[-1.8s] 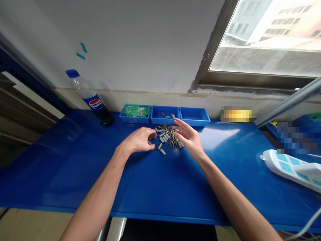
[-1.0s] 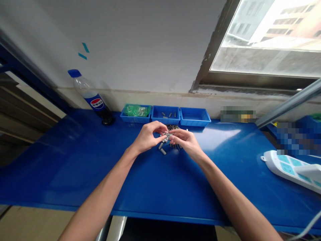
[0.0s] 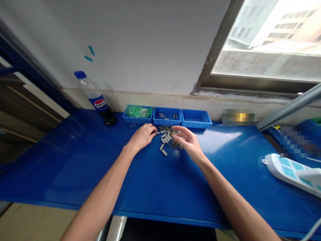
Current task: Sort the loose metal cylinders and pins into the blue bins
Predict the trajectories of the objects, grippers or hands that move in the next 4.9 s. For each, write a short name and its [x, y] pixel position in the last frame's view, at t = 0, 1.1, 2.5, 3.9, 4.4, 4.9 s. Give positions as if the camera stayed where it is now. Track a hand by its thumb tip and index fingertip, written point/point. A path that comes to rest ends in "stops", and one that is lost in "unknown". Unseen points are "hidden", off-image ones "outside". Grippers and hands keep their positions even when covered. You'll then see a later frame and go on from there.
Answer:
left hand: [156, 133]/[157, 133] [160, 133]/[165, 129] [160, 133]/[163, 130] [170, 135]/[171, 133] [157, 132]/[160, 132] [164, 129]/[166, 126]
right hand: [174, 137]/[173, 129] [178, 134]/[178, 121] [176, 135]/[175, 134] [178, 134]/[175, 134] [185, 130]/[186, 120] [180, 132]/[179, 126]

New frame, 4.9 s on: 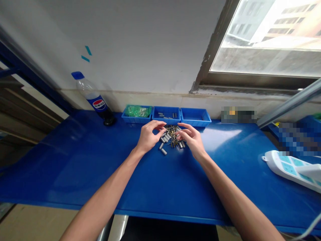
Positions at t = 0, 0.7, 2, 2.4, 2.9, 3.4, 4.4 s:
silver metal cylinder: hidden hidden hidden hidden [162, 129] [171, 133] hidden
left hand: [164, 129]/[165, 125] [165, 133]/[169, 131] [172, 135]/[170, 123] [165, 134]/[166, 131] [163, 131]/[164, 128] [172, 135]/[170, 130] [158, 140]/[163, 135]
right hand: [180, 131]/[179, 125] [182, 128]/[179, 128] [174, 135]/[172, 131] [176, 135]/[176, 131] [178, 132]/[177, 125] [173, 136]/[171, 132] [180, 131]/[177, 124]

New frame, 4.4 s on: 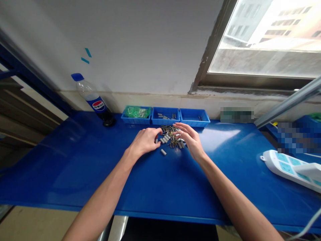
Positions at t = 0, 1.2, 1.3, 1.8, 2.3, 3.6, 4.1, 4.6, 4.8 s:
silver metal cylinder: [164, 152] [164, 152] [164, 152] [167, 150] [170, 136] hidden hidden hidden hidden
silver metal cylinder: [160, 143] [176, 135] [174, 124] hidden hidden hidden hidden hidden hidden
left hand: [157, 141]/[163, 135] [167, 148]/[166, 144] [165, 152]/[164, 148] [167, 151]/[166, 150] [170, 138]/[169, 137] [166, 135]/[166, 135] [162, 133]/[167, 129] [159, 130]/[165, 130] [160, 131]/[164, 131]
right hand: [179, 131]/[176, 125] [174, 136]/[174, 133] [176, 135]/[176, 126] [177, 133]/[177, 126] [173, 136]/[171, 135] [172, 136]/[171, 133] [184, 129]/[186, 120] [176, 120]/[174, 118] [173, 125]/[170, 123]

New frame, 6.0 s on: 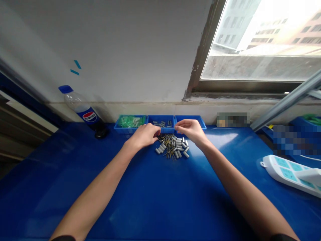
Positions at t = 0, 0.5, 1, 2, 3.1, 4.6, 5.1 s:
left hand: [156, 139]/[158, 137] [151, 137]/[155, 137] [160, 136]/[161, 137] [157, 141]/[161, 141] [158, 140]/[160, 140] [164, 137]/[167, 135] [158, 138]/[163, 138]
right hand: [175, 128]/[175, 128] [177, 129]/[175, 129] [168, 137]/[166, 134] [177, 127]/[175, 127] [180, 126]/[179, 123] [174, 132]/[174, 132] [182, 126]/[181, 126]

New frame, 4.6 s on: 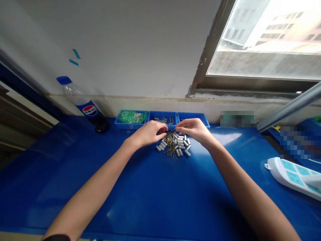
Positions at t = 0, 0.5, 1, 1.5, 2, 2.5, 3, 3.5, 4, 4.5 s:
thin metal pin: hidden hidden hidden [169, 130] [179, 124] hidden hidden hidden hidden hidden
left hand: [166, 135]/[168, 133] [159, 135]/[164, 135] [159, 131]/[165, 129] [169, 130]/[168, 127] [162, 135]/[166, 132] [161, 134]/[164, 135] [166, 130]/[169, 124] [167, 133]/[170, 128] [159, 135]/[165, 135] [162, 132]/[170, 128]
right hand: [176, 130]/[175, 129] [185, 124]/[183, 124] [177, 131]/[176, 130] [174, 133]/[172, 130] [180, 124]/[180, 123] [181, 123]/[181, 122] [174, 132]/[172, 129] [174, 132]/[171, 130] [184, 122]/[184, 120] [179, 126]/[179, 125]

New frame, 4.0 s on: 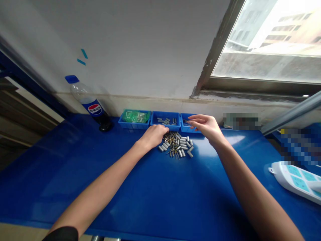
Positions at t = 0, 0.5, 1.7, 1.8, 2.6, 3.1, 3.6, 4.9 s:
left hand: [162, 135]/[168, 135] [165, 132]/[174, 128] [163, 136]/[169, 134] [163, 136]/[169, 135] [172, 130]/[175, 128] [176, 132]/[175, 128] [163, 136]/[169, 135] [169, 129]/[172, 128]
right hand: [189, 123]/[188, 121] [183, 126]/[183, 126] [190, 121]/[190, 120] [190, 121]/[190, 119] [180, 127]/[180, 127] [180, 130]/[179, 128] [188, 122]/[186, 120] [177, 132]/[175, 128]

